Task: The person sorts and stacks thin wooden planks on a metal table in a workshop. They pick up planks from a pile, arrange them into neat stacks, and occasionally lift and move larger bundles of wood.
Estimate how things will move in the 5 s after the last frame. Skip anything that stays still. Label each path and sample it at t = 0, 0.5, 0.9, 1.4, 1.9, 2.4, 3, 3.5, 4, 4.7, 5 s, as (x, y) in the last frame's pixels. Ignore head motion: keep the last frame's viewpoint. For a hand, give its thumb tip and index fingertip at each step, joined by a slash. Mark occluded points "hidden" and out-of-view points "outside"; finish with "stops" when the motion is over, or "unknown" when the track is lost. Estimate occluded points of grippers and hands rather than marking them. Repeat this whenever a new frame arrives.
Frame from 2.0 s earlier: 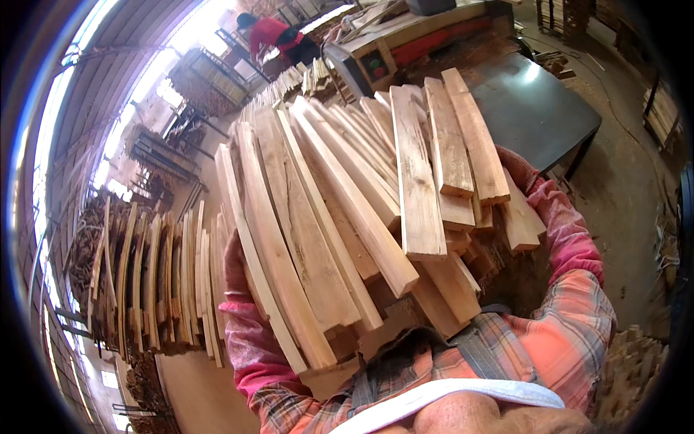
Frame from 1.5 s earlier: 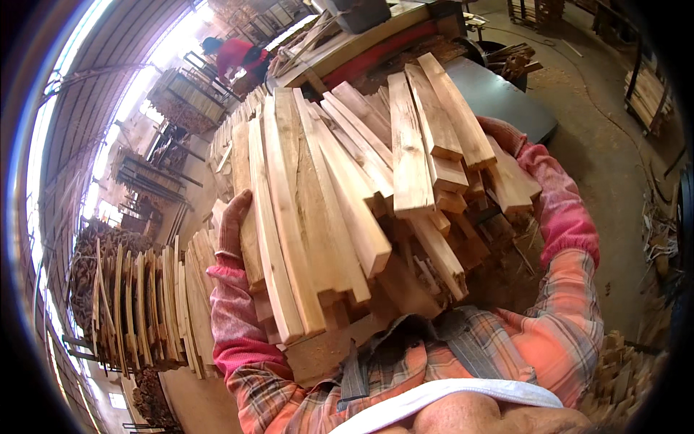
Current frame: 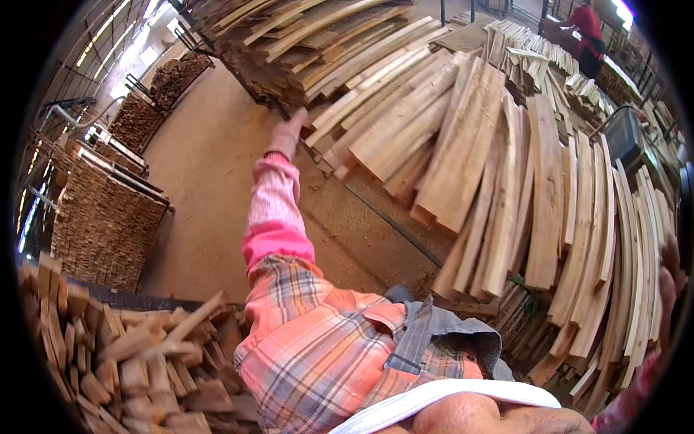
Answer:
bundle of wooden planks: (434, 136) (434, 136) (445, 126) (446, 143) (454, 154) (458, 158) (463, 155) (467, 155) (466, 153) (465, 167) (485, 176)
left hand: (316, 108)/(304, 120) (359, 149)/(361, 155) (350, 124)/(340, 125) (357, 127)/(346, 125) (378, 98)/(378, 102) (411, 112)/(405, 111) (406, 107)/(414, 113) (408, 102)/(420, 109) (408, 101)/(421, 109) (409, 107)/(424, 115) (415, 117)/(431, 125)

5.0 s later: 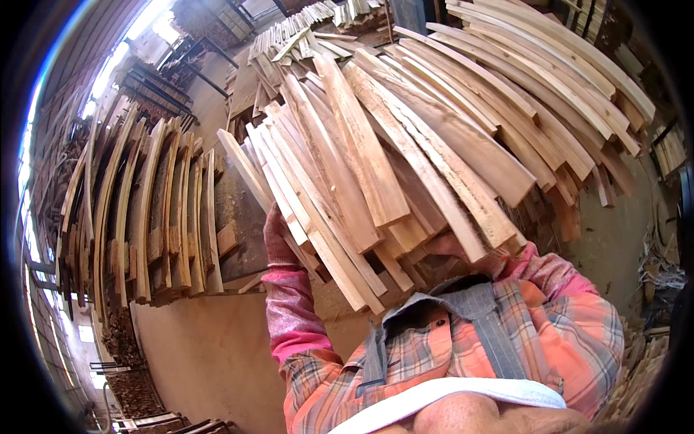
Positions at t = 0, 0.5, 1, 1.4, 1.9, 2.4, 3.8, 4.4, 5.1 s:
bundle of wooden planks: (369, 174) (434, 130) (524, 144) (545, 133) (480, 122) (464, 127) hidden (554, 63) (554, 63)
thin wooden plank: hidden hidden hidden hidden hidden (576, 39) (661, 221) (627, 119) (586, 67)
left hand: (274, 205)/(290, 193) (349, 117)/(355, 102) (510, 0)/(509, 14) (531, 27)/(517, 29) (353, 105)/(337, 126) (377, 82)/(353, 88) (601, 243)/(597, 237) unknown
right hand: (442, 252)/(429, 241) (496, 222)/(491, 192) (627, 187)/(616, 160) (626, 66)/(613, 35) (560, 33)/(551, 21) (592, 48)/(589, 48) (654, 254)/(660, 243) (635, 154)/(632, 139) (584, 92)/(579, 90)

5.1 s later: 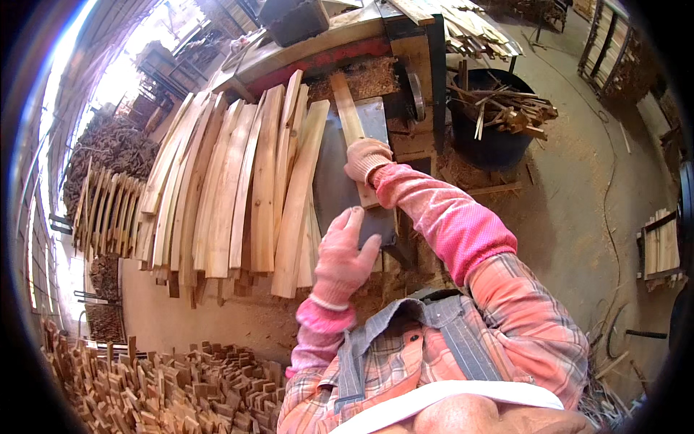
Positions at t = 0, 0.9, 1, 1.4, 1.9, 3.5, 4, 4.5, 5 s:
thin wooden plank: (352, 130) (363, 92) (360, 87) (367, 100) (373, 77) hidden hidden hidden hidden
thin wooden plank: (300, 195) (300, 195) (300, 195) (300, 195) (301, 193) (354, 66) (354, 66) (354, 66) hidden
thin wooden plank: (265, 179) (265, 179) (265, 179) (265, 179) (265, 179) (284, 159) (324, 131) (353, 151) (369, 116)
left hand: (375, 241)/(361, 209) (393, 145)/(366, 128) (393, 136)/(367, 124) (357, 153)/(326, 148) (285, 274)/(278, 300) (283, 262)/(275, 285) (332, 258)/(334, 263) (325, 215)/(306, 223) (286, 190)/(272, 187)
right hand: (354, 167)/(363, 161) (366, 116)/(367, 114) (365, 112)/(368, 110) (366, 97)/(368, 95) (321, 114)/(316, 110) (272, 90)/(269, 94) (305, 67)/(301, 64) (343, 164)/(344, 159) (337, 100)/(337, 97)

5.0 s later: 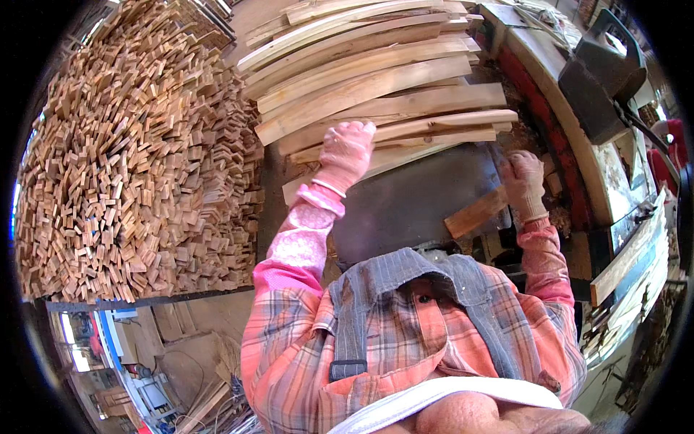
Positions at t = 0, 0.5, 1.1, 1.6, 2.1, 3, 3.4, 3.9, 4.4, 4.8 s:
thin wooden plank: (483, 209) (531, 191) (531, 191) hidden hidden hidden hidden hidden hidden hidden
thin wooden plank: (407, 127) (435, 181) (474, 187) (479, 193) (486, 189) (489, 205) (498, 194) (501, 177) (512, 179) (512, 179)
thin wooden plank: (418, 139) (418, 139) (382, 145) (440, 155) (447, 167) (416, 196) (465, 166) (491, 144) (490, 145) (498, 145)
pale wooden plank: (374, 163) (374, 163) (374, 163) (374, 163) (374, 163) (374, 163) (374, 163) (374, 163) (396, 148) (390, 137)
left hand: (371, 143)/(369, 127) (409, 197)/(409, 184) (390, 143)/(393, 128) (435, 159)/(439, 135) (426, 179)/(430, 159) (370, 219)/(367, 205) (416, 202)/(416, 183) (458, 178)/(458, 163) (375, 179)/(365, 142) (377, 155)/(370, 136)
right hand: (504, 163)/(508, 162) (444, 188)/(441, 167) (482, 165)/(489, 165) (459, 184)/(465, 181) (468, 181)/(476, 181) (486, 185)/(491, 186) (461, 208)/(465, 201) (473, 177)/(478, 172) (432, 197)/(437, 187) (464, 190)/(468, 173)

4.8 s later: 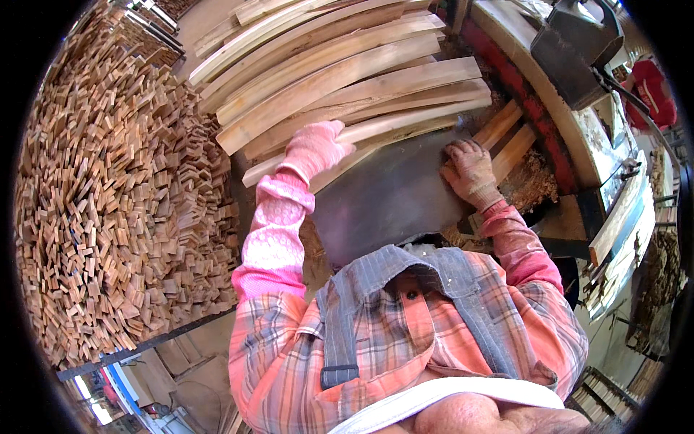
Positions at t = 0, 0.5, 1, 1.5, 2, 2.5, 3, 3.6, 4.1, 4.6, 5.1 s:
thin wooden plank: (493, 128) (510, 163) (510, 163) hidden hidden hidden hidden hidden hidden hidden hidden
pale wooden plank: (369, 130) (352, 128) (347, 130) (357, 123) (434, 130) (445, 162) (451, 184) (468, 173) (525, 165) stops
thin wooden plank: (385, 141) (374, 134) (371, 133) (390, 182) (435, 191) (537, 171) (537, 171) (537, 171) hidden hidden hidden
thin wooden plank: hidden hidden hidden hidden (407, 94) (407, 94) (374, 124) (422, 154) (404, 175) (434, 166) (476, 168)
thin wooden plank: hidden hidden hidden (341, 91) (341, 91) (341, 91) (341, 91) (341, 91) (341, 91) (341, 91) (381, 107)
left hand: (351, 149)/(341, 130) (350, 124)/(335, 117) (349, 114)/(338, 106) (346, 106)/(332, 99) (377, 127)/(367, 123) (406, 165)/(400, 160) (342, 164)/(327, 132) (363, 203)/(352, 166) (371, 213)/(361, 181) (364, 170)/(349, 138) (320, 157)/(317, 146)
right hand: (447, 170)/(448, 152) (392, 158)/(386, 140) (371, 123)/(382, 120) (424, 167)/(411, 153) (417, 170)/(427, 170) (464, 141)/(469, 138) (459, 140)/(469, 140) (456, 145)/(462, 144) (467, 136)/(468, 130) (403, 161)/(414, 158) (483, 128)/(488, 125)

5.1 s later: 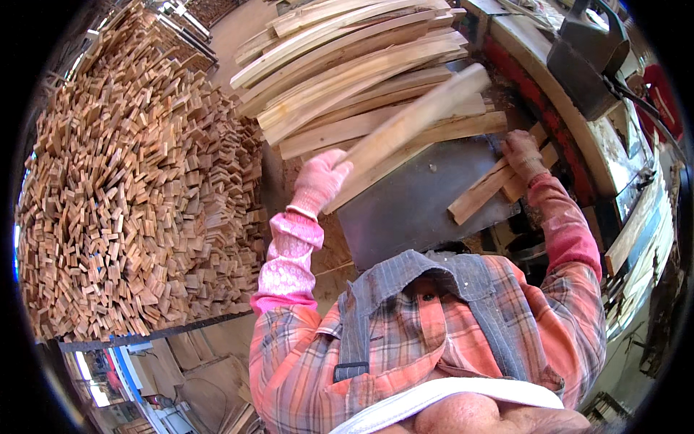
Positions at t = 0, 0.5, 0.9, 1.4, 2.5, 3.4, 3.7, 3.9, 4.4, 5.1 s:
thin wooden plank: (493, 177) (523, 154) (523, 154) hidden hidden hidden hidden hidden hidden hidden
thin wooden plank: (407, 122) (434, 179) (478, 175) (494, 186) hidden hidden hidden hidden hidden hidden
thin wooden plank: (423, 136) (423, 136) (406, 136) (411, 145) (503, 179) (520, 166) (520, 166) (520, 166) (520, 166) hidden
pale wooden plank: (363, 125) (363, 125) (363, 125) (363, 125) (439, 144) (426, 156) (452, 174) (469, 179) (498, 186) (534, 170)
thin wooden plank: hidden hidden hidden hidden (381, 127) (381, 127) (381, 127) (381, 123) (403, 141) (476, 182)
left hand: (349, 166)/(347, 157) (378, 186)/(374, 171) (320, 177)/(303, 157) (328, 175)/(325, 170) (369, 186)/(363, 175) (385, 194)/(372, 169) (375, 168)/(365, 142) (331, 156)/(322, 134) (363, 167)/(366, 165) (383, 196)/(372, 166)
right hand: (503, 143)/(508, 140) (432, 176)/(430, 164) (477, 161)/(484, 160) (505, 118)/(512, 116) (511, 144)/(514, 140) (493, 147)/(495, 139) (454, 161)/(460, 155) (475, 158)/(482, 158) (516, 150)/(519, 146) (488, 160)/(492, 157)

